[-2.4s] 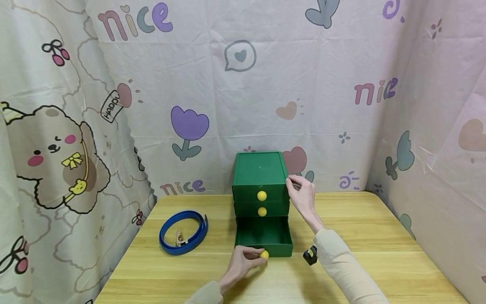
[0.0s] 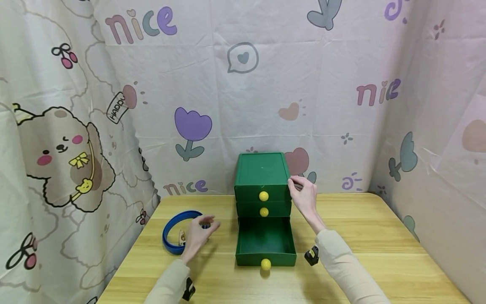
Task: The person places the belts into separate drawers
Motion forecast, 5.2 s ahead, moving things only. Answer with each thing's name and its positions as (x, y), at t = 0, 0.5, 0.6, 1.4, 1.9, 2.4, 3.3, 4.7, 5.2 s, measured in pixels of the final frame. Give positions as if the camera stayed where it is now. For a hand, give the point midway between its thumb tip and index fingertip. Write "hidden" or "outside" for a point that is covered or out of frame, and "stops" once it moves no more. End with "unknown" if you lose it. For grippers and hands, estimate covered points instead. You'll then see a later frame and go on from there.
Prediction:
coiled blue belt: (185, 231) (185, 231) (185, 231) (186, 231) (187, 230) (190, 227) (201, 217) (223, 228) (230, 230)
left hand: (213, 223) (200, 230) (200, 230) (199, 232) (200, 231) (199, 231) (203, 229) (216, 242) (225, 247)

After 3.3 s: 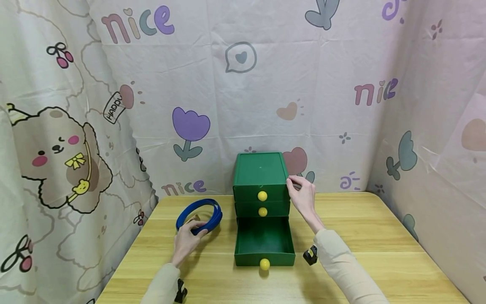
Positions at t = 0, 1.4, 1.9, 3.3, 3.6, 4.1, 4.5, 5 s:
coiled blue belt: (199, 218) (221, 228) (229, 231) (260, 236) stops
left hand: (201, 229) (215, 242) (223, 247) (255, 250) (259, 251) stops

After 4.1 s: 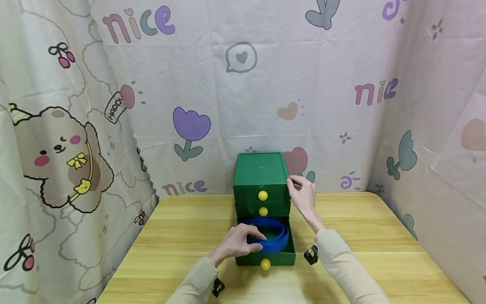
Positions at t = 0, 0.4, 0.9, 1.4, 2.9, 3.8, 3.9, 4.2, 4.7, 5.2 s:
left hand: (260, 248) (260, 246) (259, 248) (258, 250) (258, 247) (255, 264) (256, 268) (260, 273) (262, 270) (264, 268)

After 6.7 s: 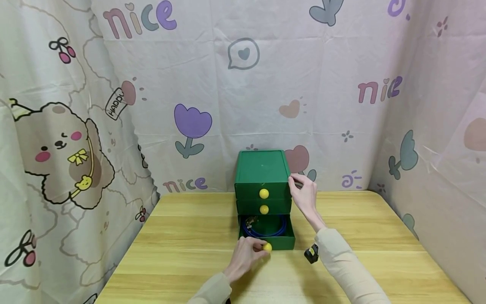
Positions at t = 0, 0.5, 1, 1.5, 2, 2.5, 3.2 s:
green drawer with yellow knob: (267, 235) (266, 232) (265, 231) (265, 230) (265, 227) (264, 225) hidden
left hand: (264, 252) (263, 247) (263, 243) (263, 241) (263, 237) (262, 233) unknown

